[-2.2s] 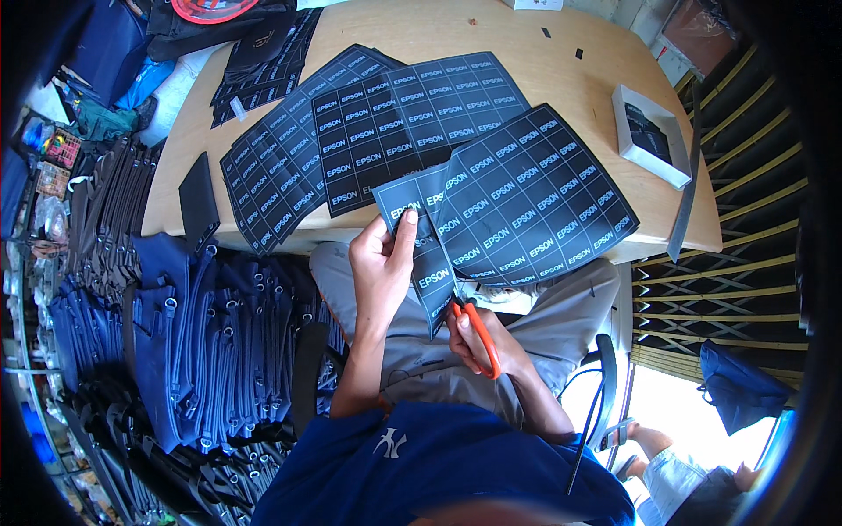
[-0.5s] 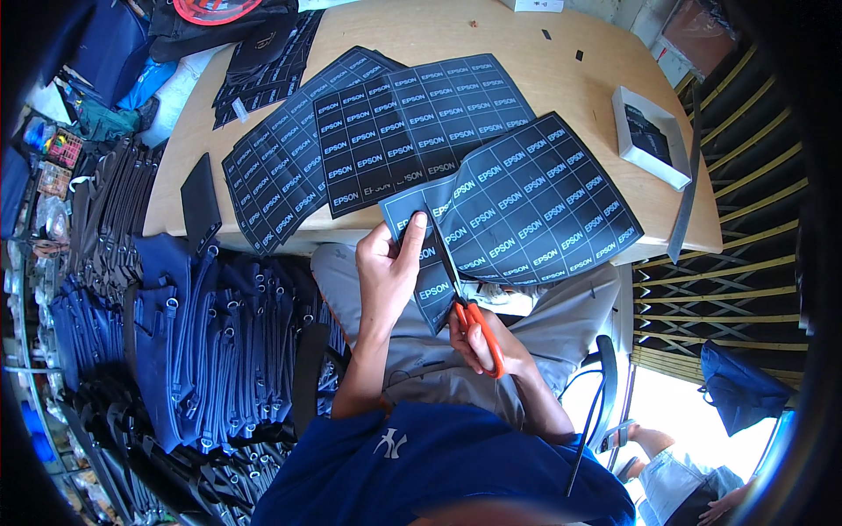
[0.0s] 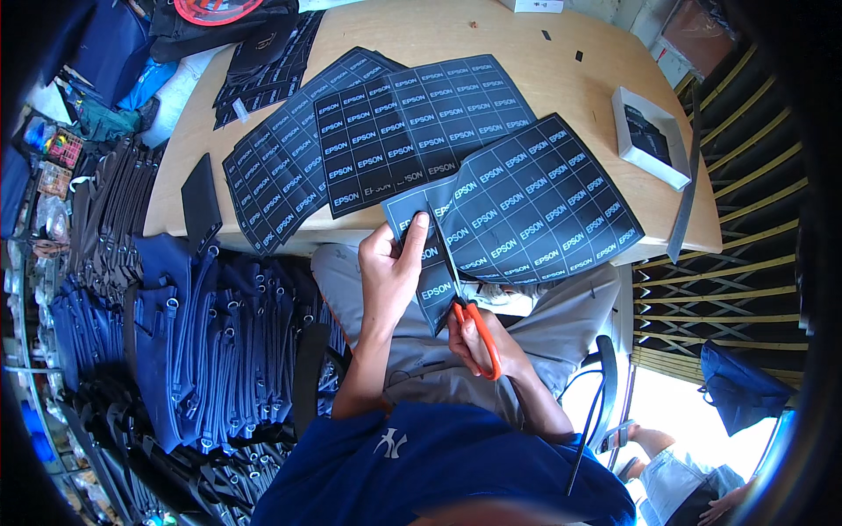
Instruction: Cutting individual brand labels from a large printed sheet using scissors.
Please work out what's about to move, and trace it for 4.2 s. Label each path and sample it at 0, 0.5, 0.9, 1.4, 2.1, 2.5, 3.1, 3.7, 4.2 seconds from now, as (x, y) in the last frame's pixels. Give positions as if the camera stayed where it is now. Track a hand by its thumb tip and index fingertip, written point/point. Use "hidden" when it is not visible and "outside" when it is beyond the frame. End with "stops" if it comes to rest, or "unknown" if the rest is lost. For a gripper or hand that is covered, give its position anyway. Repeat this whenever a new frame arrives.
orange-handled scissors: (463, 305) (462, 305) (464, 305) (463, 303) (462, 296) (468, 275) (468, 193) (467, 151) (472, 147)
black EPSON label sheet: (533, 206) (533, 206) (534, 205) (535, 209) (528, 241) (525, 212) (534, 176) (528, 149) (523, 130)
black EPSON label strip: (426, 263) (426, 263) (425, 263) (428, 265) (431, 260) (432, 235) (429, 165) (427, 136) (423, 132)
right hand: (468, 319)/(460, 340) (462, 312)/(462, 346) (463, 312)/(464, 347) (474, 326)/(459, 339) (469, 312)/(459, 337) (473, 286)/(459, 318) (474, 197)/(454, 245) (470, 150)/(456, 206) (482, 145)/(458, 199)

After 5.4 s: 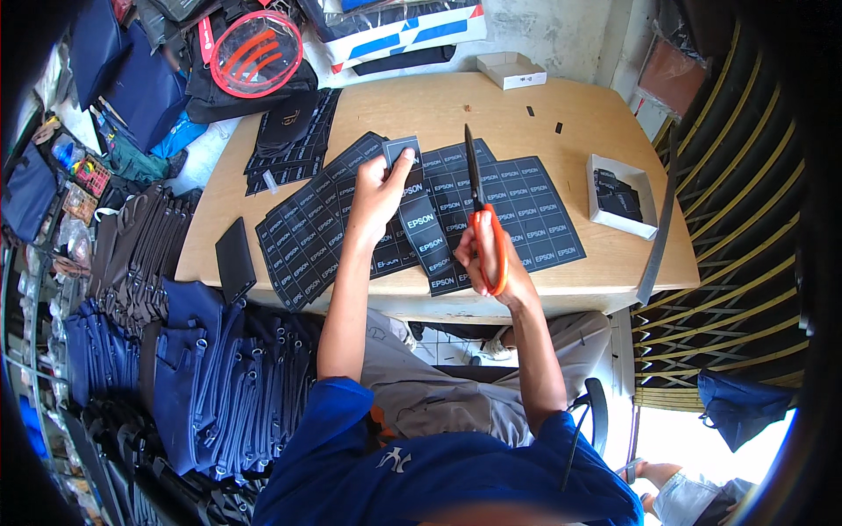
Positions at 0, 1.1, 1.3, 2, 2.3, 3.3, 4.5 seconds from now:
orange-handled scissors: (480, 210) (497, 123) (507, 126) (512, 132) (516, 132) (487, 142) (467, 161)
black EPSON label strip: (420, 220) (430, 192) (438, 175) (456, 161) (460, 168) (425, 132) (407, 118)
left hand: (411, 153)/(410, 178) (450, 160)/(443, 168) (461, 157)/(457, 163) (469, 163)/(467, 165) (472, 165)/(469, 168) (433, 127)/(433, 135) (412, 110)/(412, 120)
right hand: (487, 209)/(465, 245) (463, 147)/(473, 146) (468, 149)/(482, 144) (478, 159)/(492, 156) (478, 159)/(495, 156) (467, 150)/(477, 172) (462, 164)/(466, 196)

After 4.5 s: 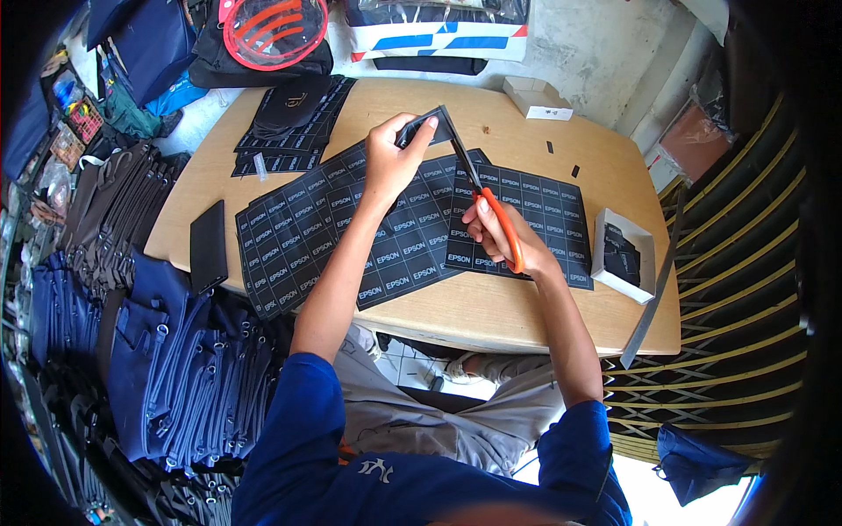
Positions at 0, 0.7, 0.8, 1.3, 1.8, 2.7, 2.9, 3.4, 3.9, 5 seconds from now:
orange-handled scissors: (482, 192) (482, 192) (482, 191) (481, 191) (480, 192) (479, 195) (479, 195) (477, 195) (483, 192) (493, 176)
black EPSON label strip: (425, 130) (429, 133) (429, 132) (429, 131) (429, 131) (425, 131) (425, 131) (425, 130) (426, 129) (449, 185)
left hand: (433, 123)/(430, 133) (439, 126)/(434, 134) (438, 126)/(435, 135) (438, 125)/(436, 137) (438, 125)/(438, 139) (435, 123)/(434, 139) (435, 123)/(433, 139) (434, 123)/(433, 139) (434, 122)/(434, 138) (428, 129)/(452, 133)
right hand: (477, 196)/(470, 228) (481, 193)/(471, 226) (481, 193)/(471, 227) (480, 190)/(472, 228) (477, 192)/(479, 232) (475, 193)/(481, 236) (474, 195)/(483, 236) (472, 197)/(484, 240) (480, 192)/(478, 233) (461, 203)/(471, 199)

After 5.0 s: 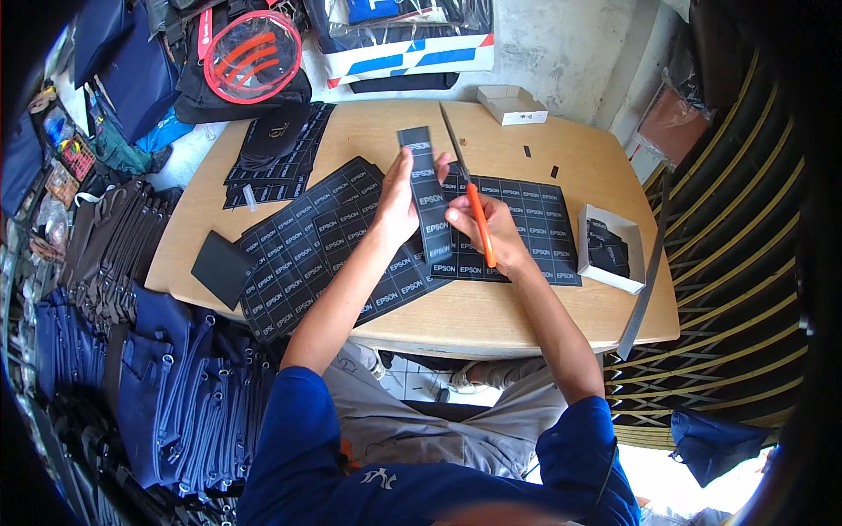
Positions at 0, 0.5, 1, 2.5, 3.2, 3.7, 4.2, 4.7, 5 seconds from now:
orange-handled scissors: (470, 187) (465, 190) (494, 173) (483, 176) (484, 172) (532, 159) (535, 160) (495, 179) (515, 281)
black EPSON label strip: (429, 200) (416, 189) (417, 178) (442, 183) (424, 169) (460, 204) (438, 175) (437, 163) (437, 212)
left hand: (404, 148)/(428, 149) (377, 148)/(398, 145) (389, 150)/(390, 136) (442, 169)/(452, 162) (406, 153)/(406, 141) (440, 199)/(441, 193) (423, 181)/(427, 179) (426, 145)/(417, 132) (431, 229)/(436, 217)
right hand: (441, 216)/(452, 211) (442, 230)/(452, 213) (468, 201)/(477, 192) (478, 176)/(464, 206) (474, 205)/(485, 196) (526, 185)/(542, 169) (521, 181)/(538, 170) (481, 210)/(493, 200) (494, 319)/(500, 296)

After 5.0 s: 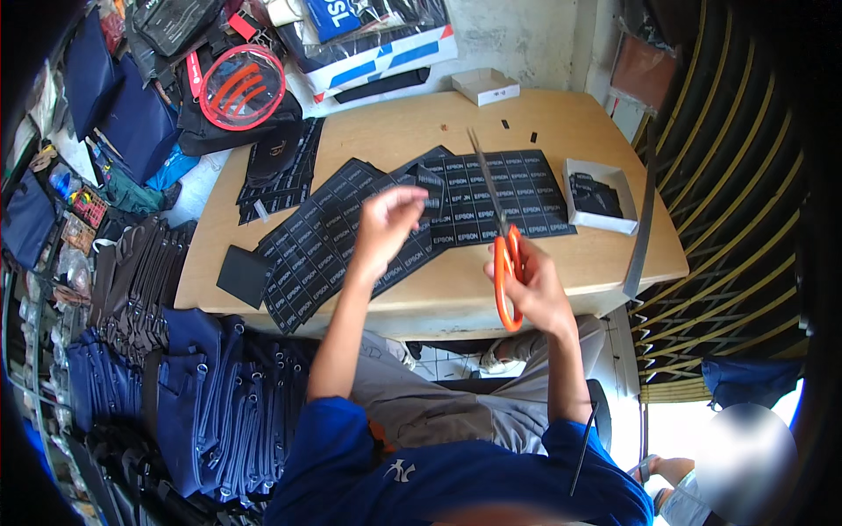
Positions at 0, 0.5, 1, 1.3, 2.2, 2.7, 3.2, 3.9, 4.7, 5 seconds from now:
orange-handled scissors: (505, 234) (497, 378) (488, 393) stops
black EPSON label strip: (426, 187) (434, 265) (440, 283) (441, 285) (445, 285) (443, 286) (441, 287) (437, 290) (447, 291) (451, 293)
left hand: (423, 203)/(426, 192) (445, 307)/(430, 296) (455, 332)/(425, 316) (463, 338)/(441, 320) (465, 342)/(456, 331) (466, 343)/(458, 331) (464, 344)/(458, 332) (465, 344)/(457, 332) (466, 338)/(465, 341) (469, 341)/(469, 342)
right hand: (491, 272)/(495, 252) (502, 405)/(477, 394) (493, 418)/(470, 406) (493, 410)/(470, 400) (500, 407)/(472, 404) (493, 397)/(470, 407) (485, 395)/(478, 415) (481, 402)/(481, 413) (492, 410)/(481, 417) (489, 406)/(480, 418)

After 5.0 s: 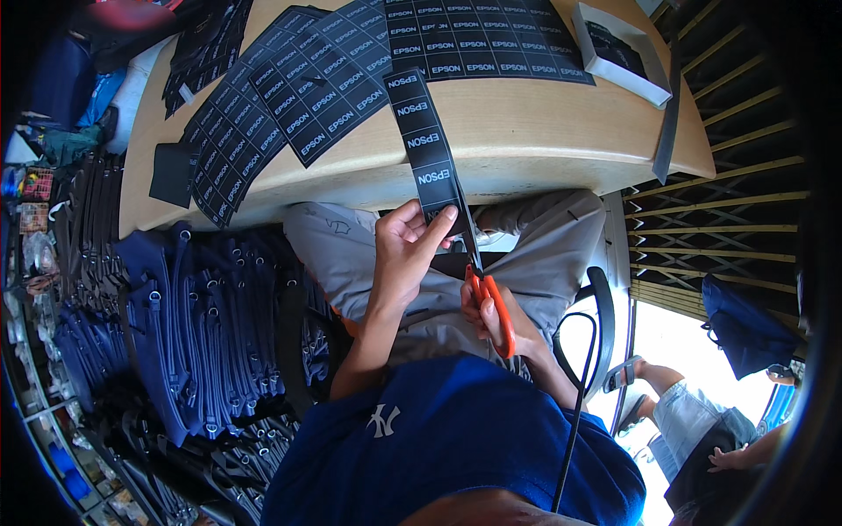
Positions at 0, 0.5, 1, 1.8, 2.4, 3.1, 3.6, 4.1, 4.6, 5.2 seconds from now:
black EPSON label strip: (425, 147) (421, 146) (425, 148) (425, 151) (430, 158) (436, 162) (436, 161) (433, 163) (445, 173) (447, 174)
left hand: (452, 211)/(452, 212) (448, 211)/(447, 210) (450, 212)/(448, 214) (449, 197)/(448, 203) (453, 197)/(452, 208) (458, 205)/(454, 218) (458, 203)/(456, 214) (449, 192)/(445, 206) (460, 203)/(458, 215) (462, 204)/(460, 217)
right hand: (484, 300)/(471, 312) (466, 290)/(466, 308) stops

